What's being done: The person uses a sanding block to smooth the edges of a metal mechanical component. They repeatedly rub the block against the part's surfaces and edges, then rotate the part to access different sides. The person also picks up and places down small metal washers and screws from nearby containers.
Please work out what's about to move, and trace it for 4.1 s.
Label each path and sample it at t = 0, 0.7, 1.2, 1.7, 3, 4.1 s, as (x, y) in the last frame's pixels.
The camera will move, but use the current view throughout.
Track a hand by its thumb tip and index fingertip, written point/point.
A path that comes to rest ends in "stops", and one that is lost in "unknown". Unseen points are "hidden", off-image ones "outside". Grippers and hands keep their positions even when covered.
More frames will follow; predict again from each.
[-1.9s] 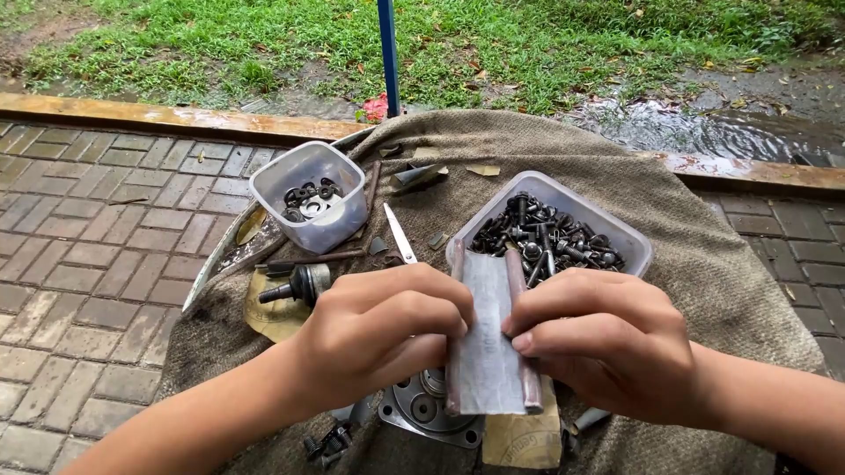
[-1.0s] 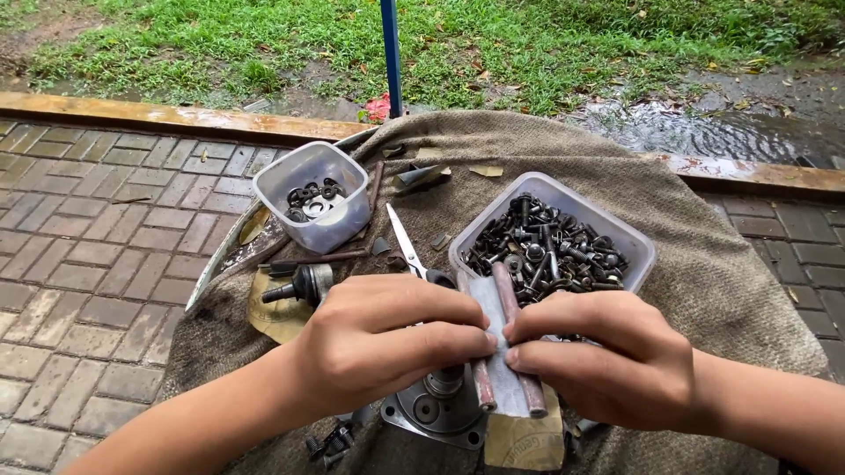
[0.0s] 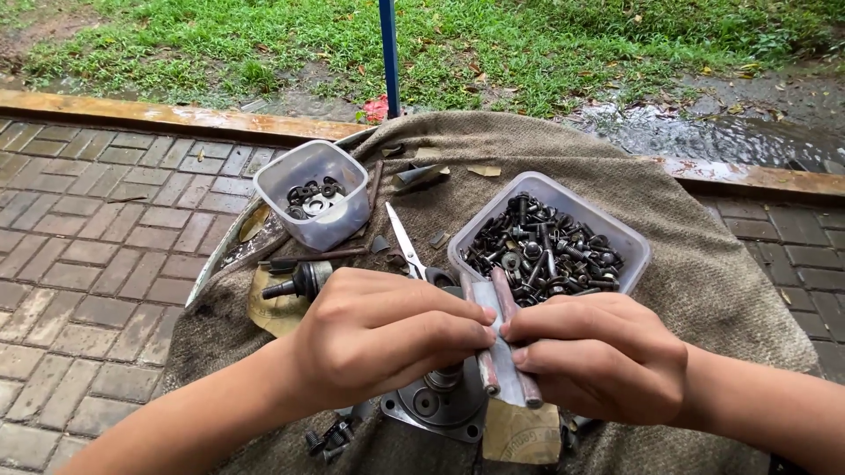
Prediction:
curled gray-brown sandpaper: (500, 339) (499, 330) (495, 323) (492, 330) (482, 330) (510, 274)
left hand: (466, 353)/(487, 337) (459, 351)/(495, 337) (471, 346)/(509, 337) (455, 349)/(497, 346) (478, 345)/(472, 335) (464, 294)/(472, 272)
right hand: (541, 388)/(522, 353) (547, 380)/(509, 354) (548, 386)/(513, 362) (541, 389)/(524, 371) (514, 358)/(504, 333) (553, 298)/(559, 287)

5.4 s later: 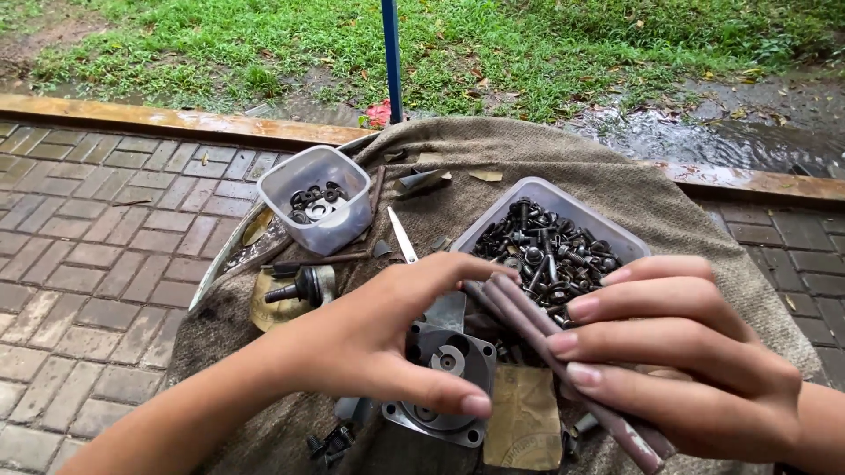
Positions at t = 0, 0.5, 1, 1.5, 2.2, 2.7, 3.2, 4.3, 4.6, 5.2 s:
curled gray-brown sandpaper: (565, 367) (493, 372) (474, 393) (476, 388) (558, 304) (481, 398) (480, 386) (480, 383) (479, 388) (524, 305)
square-flanged metal pump head: (441, 379) (441, 379) (426, 394) (428, 388) (436, 385) (419, 388) (422, 391) (418, 391) (424, 388) (431, 388)
left hand: (477, 411)/(513, 275) (428, 284)/(455, 178) (459, 349)/(491, 230) (463, 325)/(501, 241) (471, 321)/(498, 232) (467, 322)/(493, 227) (466, 324)/(497, 233) (466, 323)/(494, 242) (464, 324)/(489, 233) (469, 324)/(490, 228)
right hand: (602, 412)/(575, 373) (539, 423)/(493, 388) (498, 448)/(474, 416) (509, 440)/(470, 395) (566, 309)/(570, 290) (488, 423)/(483, 382) (509, 420)/(490, 398) (514, 426)/(483, 388) (506, 433)/(476, 415) (560, 312)/(548, 310)

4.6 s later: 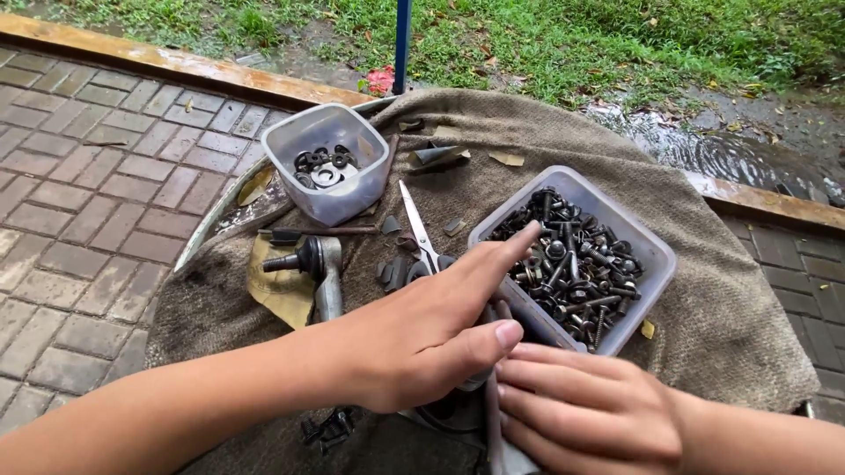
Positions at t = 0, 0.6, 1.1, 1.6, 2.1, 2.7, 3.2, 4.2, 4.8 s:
curled gray-brown sandpaper: (503, 396) (564, 313) (503, 365) (496, 344) (506, 349) (489, 417) (509, 358) (495, 407) (507, 338)
square-flanged metal pump head: (456, 398) (462, 397) (457, 400) (456, 404) (453, 398) (444, 395) (446, 400) (438, 396) (449, 398)
left hand: (510, 332)/(530, 229) (510, 330)/(532, 224) (510, 327)/(521, 222) (522, 329)/(515, 192) (532, 343)/(538, 204) (525, 338)/(535, 205) (521, 338)/(537, 210) (523, 341)/(539, 213) (526, 347)/(540, 213)
right hand: (533, 449)/(495, 423) (609, 326)/(589, 320) (533, 414)/(531, 397) (532, 441)/(560, 434) (540, 449)/(559, 434) outside/(523, 463) (540, 412)/(500, 387) (515, 452)/(489, 438) (549, 376)/(522, 363)

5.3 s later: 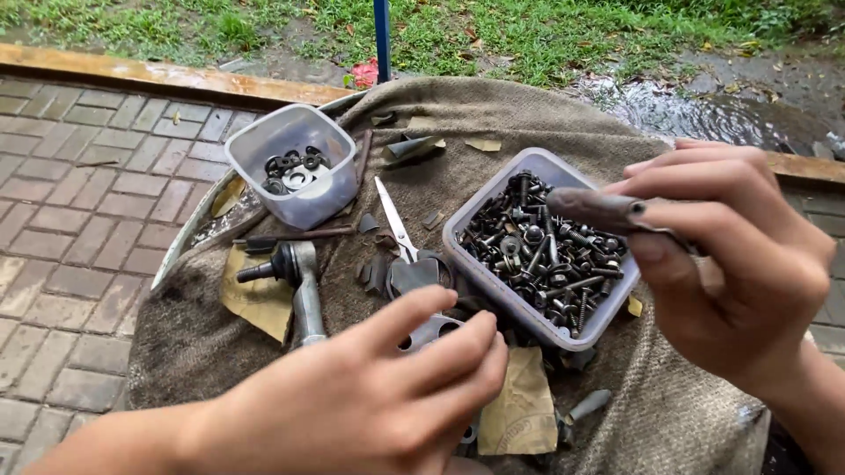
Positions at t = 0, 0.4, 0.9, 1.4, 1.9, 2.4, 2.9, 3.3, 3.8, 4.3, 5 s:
curled gray-brown sandpaper: (614, 215) (525, 281) (476, 312) (477, 317) (487, 331) (540, 279) (556, 329) (525, 326) (494, 330) (510, 325) (527, 270)
square-flanged metal pump head: (436, 354) (440, 387) (421, 386) (423, 401) (423, 402) (435, 382) (424, 383) (420, 387) (433, 369) (438, 364) (430, 370)
left hand: (483, 437)/(498, 348) (479, 423)/(421, 426) (487, 406)/(434, 363) (477, 465)/(424, 375) (487, 471)/(438, 364) (480, 412)/(443, 347) (476, 354)/(491, 287) (478, 366)/(421, 323) (466, 450)/(410, 318) (464, 443)/(384, 357) (442, 462)/(402, 339)
right hand: (643, 232)/(627, 217) (553, 327)/(526, 319) (512, 398)/(473, 362) (525, 377)/(483, 357) (497, 368)/(489, 355) (599, 295)/(575, 286) (539, 342)/(546, 313) (510, 347)/(498, 315) (486, 351)/(516, 346) (522, 360)/(538, 348) (528, 288)/(530, 288)

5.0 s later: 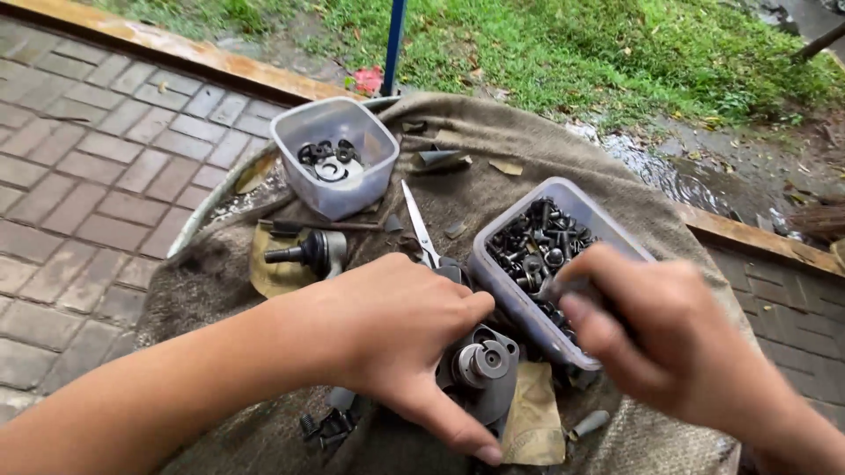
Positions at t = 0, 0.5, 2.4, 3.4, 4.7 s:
curled gray-brown sandpaper: (568, 290) (575, 326) hidden (517, 367) (508, 308)
left hand: (488, 463)/(440, 342) (446, 446)/(510, 357) (463, 412)/(472, 346) (465, 403)/(484, 355) (447, 414)/(548, 258)
right hand: (569, 307)/(567, 308) (609, 381)/(594, 361) unknown

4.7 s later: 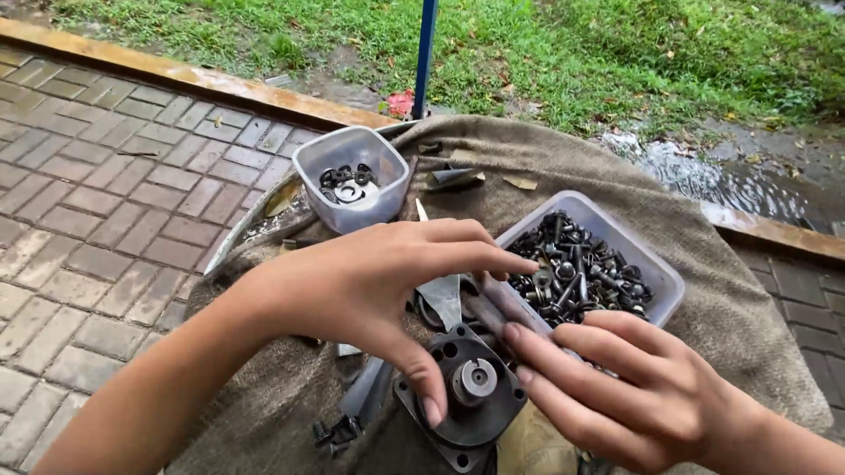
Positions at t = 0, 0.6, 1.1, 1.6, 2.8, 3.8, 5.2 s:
curled gray-brown sandpaper: (502, 323) (498, 352) (486, 339) (504, 379) (527, 402) (512, 396) (505, 413)
left hand: (433, 424)/(534, 275) (420, 433)/(526, 278) (453, 428)/(523, 290) (464, 405)/(523, 254) (465, 407)/(512, 249) (473, 404)/(496, 273) (473, 407)/(494, 296)
right hand: (554, 411)/(530, 380) (521, 445)/(504, 413) (552, 434)/(510, 377) (538, 473)/(498, 403) outside/(520, 399) (515, 468)/(500, 419) (488, 438)/(477, 431)

